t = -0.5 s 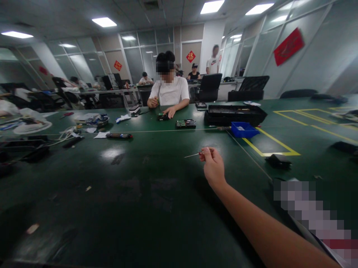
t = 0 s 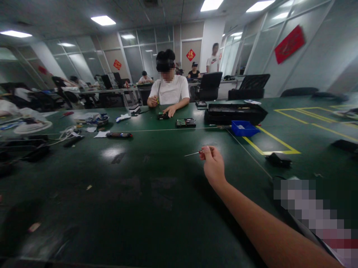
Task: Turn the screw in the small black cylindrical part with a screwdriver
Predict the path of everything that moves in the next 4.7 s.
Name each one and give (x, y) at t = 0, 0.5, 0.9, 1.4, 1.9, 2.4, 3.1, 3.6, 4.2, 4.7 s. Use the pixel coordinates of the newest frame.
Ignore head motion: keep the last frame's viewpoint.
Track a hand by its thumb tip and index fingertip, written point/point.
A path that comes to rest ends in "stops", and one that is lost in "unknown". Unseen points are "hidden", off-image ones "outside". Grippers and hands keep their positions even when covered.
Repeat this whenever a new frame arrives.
small red-handled screwdriver: (199, 153) (198, 153) (199, 152) (197, 153) (193, 155) (191, 155) (190, 158) (196, 157) (200, 152) (200, 152)
small black cylindrical part: hidden (42, 171) (130, 154) (178, 163) (172, 159) (173, 160) (175, 161) (176, 161) (173, 157) (190, 175)
right hand: (206, 146)/(202, 149) (206, 146)/(202, 149) (206, 146)/(202, 149) (203, 146)/(200, 149) (199, 148)/(195, 150) (196, 149)/(193, 152) (194, 153)/(191, 158) (203, 147)/(199, 153) (208, 145)/(204, 148) (209, 145)/(205, 148)

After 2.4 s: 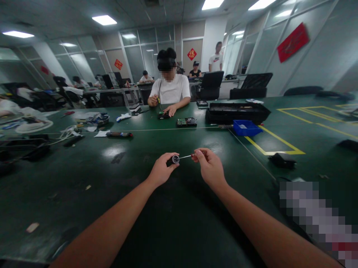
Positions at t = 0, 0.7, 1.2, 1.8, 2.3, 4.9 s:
small red-handled screwdriver: (192, 156) (191, 159) (196, 157) (201, 152) stops
small black cylindrical part: (173, 160) (175, 162) (176, 162) (174, 158) (191, 176) hidden
left hand: (177, 164)/(179, 155) (180, 165)/(182, 156) (180, 165)/(184, 157) (180, 160)/(179, 153) (195, 178)/(200, 175) unknown
right hand: (197, 150)/(194, 152) (194, 153)/(191, 159) (204, 147)/(200, 153) (209, 145)/(205, 148) (210, 145)/(206, 148) (207, 146)/(203, 148)

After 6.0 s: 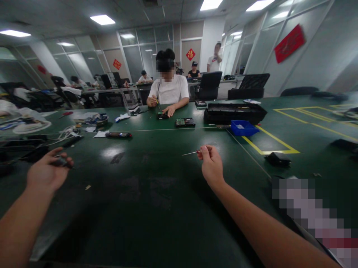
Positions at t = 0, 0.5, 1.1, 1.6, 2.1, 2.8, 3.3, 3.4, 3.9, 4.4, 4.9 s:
small red-handled screwdriver: (196, 153) (196, 154) (194, 159) (191, 155) (190, 158) (189, 160) (190, 156) (189, 156) (195, 157) stops
small black cylindrical part: (60, 162) (158, 151) (173, 163) (173, 161) (173, 161) (173, 162) (173, 161) (172, 159) (175, 162) stops
left hand: (63, 160)/(62, 151) (160, 151)/(163, 144) (176, 166)/(179, 157) (177, 164)/(179, 155) (178, 165)/(179, 156) (177, 165)/(178, 156) (177, 164)/(178, 155) (177, 163)/(177, 153) (178, 165)/(182, 157) stops
right hand: (203, 146)/(199, 149) (203, 147)/(199, 150) (197, 148)/(196, 155) (196, 151)/(193, 151) (192, 152)/(190, 157) (190, 156)/(188, 152) (193, 151)/(191, 153) (195, 150)/(192, 152) (202, 148)/(198, 152) (198, 150)/(195, 153) (193, 153)/(192, 155)

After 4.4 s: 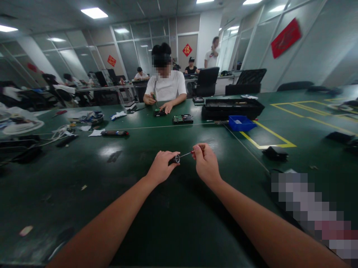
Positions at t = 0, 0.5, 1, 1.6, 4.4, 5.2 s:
left hand: (179, 163)/(181, 153) (178, 164)/(181, 155) (177, 160)/(177, 151) (182, 166)/(185, 163) unknown

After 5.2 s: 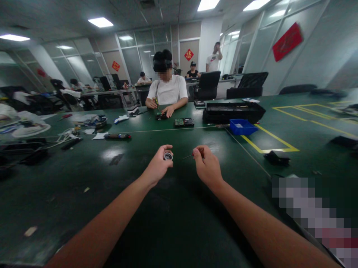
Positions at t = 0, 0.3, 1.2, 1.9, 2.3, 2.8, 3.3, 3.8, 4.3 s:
small black cylindrical part: (168, 156) (169, 159) (175, 159) (174, 161) (175, 162) (177, 162) (177, 163) (177, 162) (175, 161)
left hand: (170, 163)/(171, 147) (172, 162)/(174, 155) (179, 162)/(180, 154) (179, 164)/(179, 155) (179, 165)/(180, 156) (180, 166)/(183, 156) (180, 167)/(183, 157) (180, 166)/(182, 156) (178, 165)/(180, 155)
right hand: (195, 149)/(193, 152) (195, 150)/(193, 150) (195, 148)/(194, 152) (196, 149)/(192, 152) (197, 147)/(194, 150) (205, 146)/(201, 151) (201, 146)/(197, 151) (199, 145)/(195, 151) (193, 151)/(191, 153)

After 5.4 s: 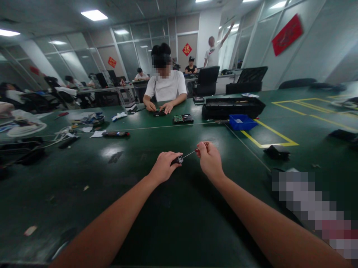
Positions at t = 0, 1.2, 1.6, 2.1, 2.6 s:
small red-handled screwdriver: (196, 151) (198, 142) (197, 144) stops
small black cylindrical part: (177, 160) (171, 154) (191, 167) (185, 161) (152, 152)
left hand: (180, 164)/(183, 155) (180, 155)/(178, 154) (196, 169)/(197, 164) (189, 165)/(190, 163) (160, 142)/(160, 145)
right hand: (200, 142)/(197, 147) (200, 141)/(198, 138) (200, 141)/(198, 140) stops

